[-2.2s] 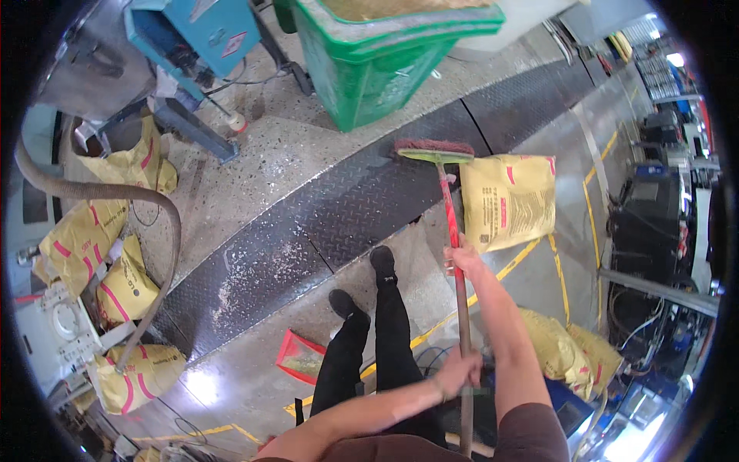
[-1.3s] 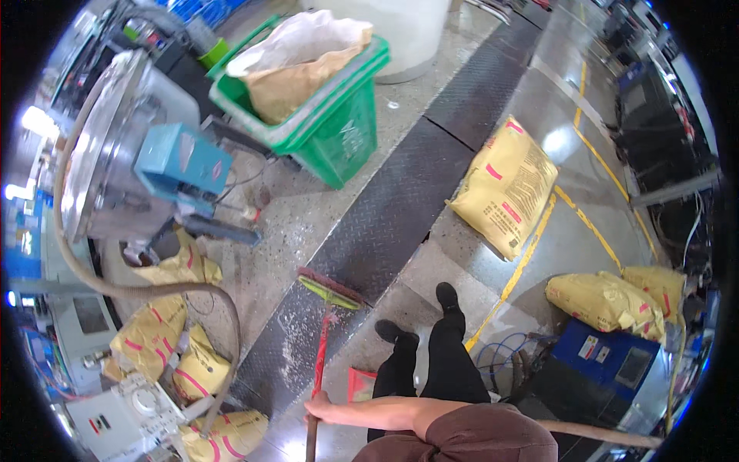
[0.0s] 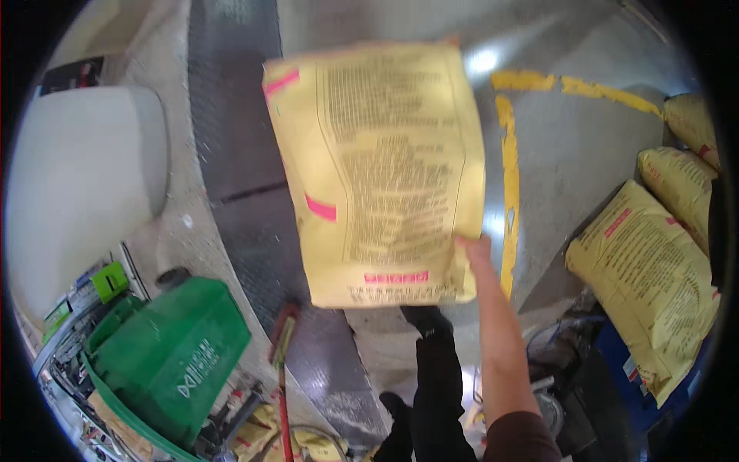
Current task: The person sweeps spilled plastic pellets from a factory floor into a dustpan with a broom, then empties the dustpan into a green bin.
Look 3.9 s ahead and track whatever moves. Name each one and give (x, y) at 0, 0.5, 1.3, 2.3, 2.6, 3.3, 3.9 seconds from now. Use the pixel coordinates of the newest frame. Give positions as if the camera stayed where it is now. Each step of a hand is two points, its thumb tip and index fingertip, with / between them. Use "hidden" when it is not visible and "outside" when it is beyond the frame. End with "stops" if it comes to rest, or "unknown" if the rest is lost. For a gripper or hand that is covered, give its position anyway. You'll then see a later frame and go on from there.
green-headed broom with red handle: (283, 404) (209, 397) (103, 31) hidden hidden hidden hidden
yellow paper sack with printed text: (379, 179) (410, 29) hidden hidden hidden hidden hidden
left hand: outside outside/(243, 453) (48, 237)/(68, 263) unknown
right hand: (457, 238)/(465, 232) (539, 204)/(544, 195) unknown

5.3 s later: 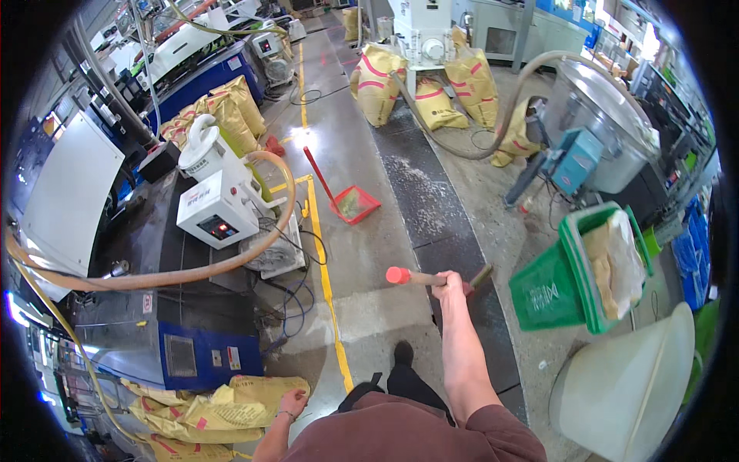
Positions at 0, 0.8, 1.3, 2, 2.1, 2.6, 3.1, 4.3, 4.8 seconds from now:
green-headed broom with red handle: (460, 285) (432, 183) (391, 124) (341, 92) (338, 92) (334, 103) (344, 112) (341, 104) (286, 127)
red broom with wooden handle: hidden (248, 163) (248, 163) (248, 163) (248, 163) (248, 163) (248, 163) (249, 121) (232, 103)
clear plastic air hose: hidden hidden (248, 187) (248, 187) (248, 187) (248, 187) (248, 187) (230, 142) (219, 121)
tan rubber hose: hidden hidden (270, 119) (270, 119) (270, 119) (270, 119) (270, 119) (282, 143) (255, 133)
left hand: (305, 398)/(305, 394) (308, 202)/(303, 198) (312, 169)/(297, 180) (286, 133)/(282, 134) (284, 132)/(281, 134) (272, 143)/(270, 147) (254, 171)/(250, 168) (251, 129)/(251, 130) (232, 111)/(232, 113)
right hand: (442, 274)/(445, 273) (442, 222)/(447, 206) (425, 137)/(420, 130) (367, 91)/(361, 88) (361, 90)/(356, 89) (346, 97)/(346, 99) (345, 93)/(345, 94) (345, 86)/(348, 84) (307, 105)/(301, 107)

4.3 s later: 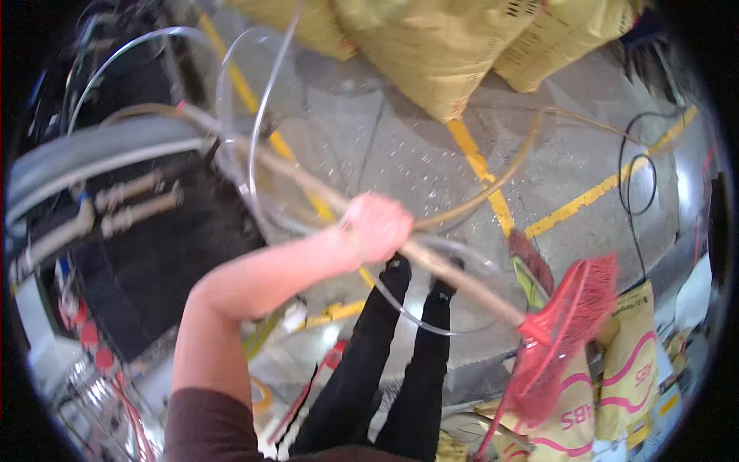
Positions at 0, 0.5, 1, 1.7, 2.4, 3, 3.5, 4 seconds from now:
green-headed broom with red handle: (508, 387) (458, 296) (345, 292) (340, 301) (374, 334) (392, 348) (402, 319) (374, 291)
red broom with wooden handle: (398, 243) (408, 190) (224, 268) (233, 275) (279, 318) (239, 347) (223, 337) (187, 327)
clear plastic air hose: (277, 214) (204, 235) (194, 305) (214, 321) (241, 338) (216, 337) (173, 304) (155, 296)
tan rubber hose: (468, 208) (486, 102) (446, 129) (457, 116) (488, 59) (423, 123) (373, 97) (389, 100)
left hand: (385, 238)/(388, 230) (368, 177)/(373, 157) (232, 232)/(238, 208) (234, 237)/(242, 217) (248, 241)/(253, 211) (219, 286)/(228, 263) (185, 260)/(194, 235) (180, 253)/(193, 224)
right hand: (470, 456)/(475, 457) (483, 385)/(492, 363) (382, 311)/(371, 296) (372, 327)/(361, 311) (407, 360)/(399, 346) (424, 391)/(421, 376) (433, 362)/(434, 347) (413, 355)/(407, 337)

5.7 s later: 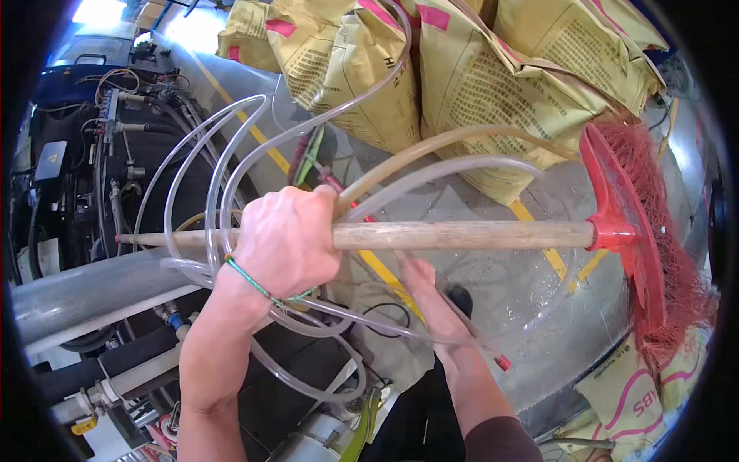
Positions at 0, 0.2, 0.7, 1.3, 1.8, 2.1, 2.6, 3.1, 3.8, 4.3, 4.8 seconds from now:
green-headed broom with red handle: (381, 231) (444, 275) (526, 417) (537, 401) (555, 439) (560, 434) (574, 407) (551, 409) (559, 361) (531, 350) (543, 319)
red broom with wooden handle: (398, 236) (394, 225) (409, 214) (489, 220) (498, 239) (520, 36) hidden hidden outside outside outside
clear plastic air hose: (225, 231) (237, 205) (289, 193) (286, 177) (295, 175) (249, 153) outside (359, 38) (358, 187) (358, 187) (458, 210)
tan rubber hose: (421, 148) (407, 133) (414, 100) (461, 208) (603, 173) (603, 173) (603, 173) (603, 173) (603, 173) (603, 173) (616, 163)
yellow air blow gun: (446, 309) (446, 309) (446, 309) (446, 309) (446, 309) (446, 309) (532, 256) (572, 232) (539, 211) stops
left hand: (323, 238)/(316, 220) (303, 240)/(297, 222) (299, 246)/(298, 220) (402, 260)/(391, 242) (405, 278)/(392, 259) (212, 129)/(219, 100) unknown
right hand: (407, 271)/(406, 257) (470, 316)/(465, 298) outside/(522, 450) (523, 446)/(532, 431) outside outside (539, 448)/(537, 442) outside/(500, 454) (483, 445)/(492, 435) (477, 439)/(486, 432) (516, 400)/(532, 386)

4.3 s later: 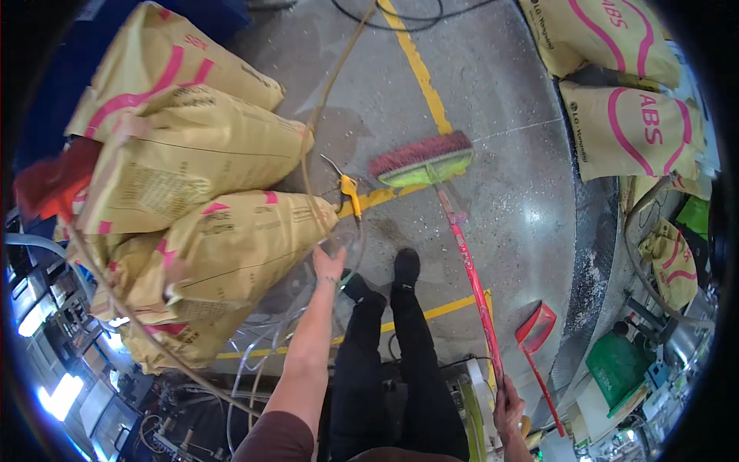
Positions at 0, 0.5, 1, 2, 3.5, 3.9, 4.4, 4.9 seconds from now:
green-headed broom with red handle: (475, 283) (445, 265) (523, 316) (563, 297) (579, 209) (550, 147) (504, 202) (495, 99)
clear plastic air hose: (271, 341) (310, 293) (304, 325) (281, 345) hidden hidden hidden hidden
tan rubber hose: (307, 144) (272, 160) (235, 142) (176, 105) (303, 8) outside outside outside
yellow air blow gun: (350, 192) (350, 192) (423, 253) (362, 245) hidden hidden hidden hidden
looped black power cable: (406, 14) (406, 14) (406, 14) (406, 14) (406, 14) (406, 14) (406, 14) outside
left hand: (341, 248)/(318, 241) (267, 266)/(274, 277) (206, 329)/(215, 338) (146, 322)/(162, 330) (219, 224)/(220, 216) (352, 6)/(340, 10) (397, 40)/(400, 31) outside
right hand: (502, 393)/(507, 378) (501, 338)/(500, 319) (552, 382)/(555, 362) (569, 374)/(571, 353) (574, 313)/(577, 297) (558, 236)/(550, 243) (488, 261)/(484, 276) (552, 152)/(549, 181)

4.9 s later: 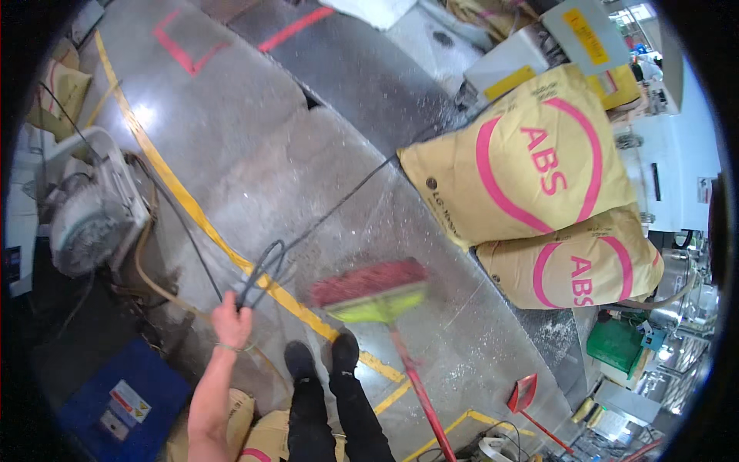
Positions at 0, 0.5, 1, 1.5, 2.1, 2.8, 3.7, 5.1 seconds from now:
green-headed broom with red handle: (420, 393) (324, 289) (469, 444) (400, 255) (328, 124) (419, 86) (367, 159) (458, 427)
looped black power cable: (263, 275) (126, 238) (87, 255) (38, 152) (76, 61) (93, 25) (127, 12) (108, 78)
left hand: (245, 308)/(238, 305) (93, 306)/(86, 302) (54, 322)/(47, 317) unknown
right hand: outside (373, 352)/(361, 326) outside (448, 364)/(446, 333) (350, 206)/(354, 172) (407, 108)/(418, 101) (335, 225)/(355, 211) outside/(455, 448)

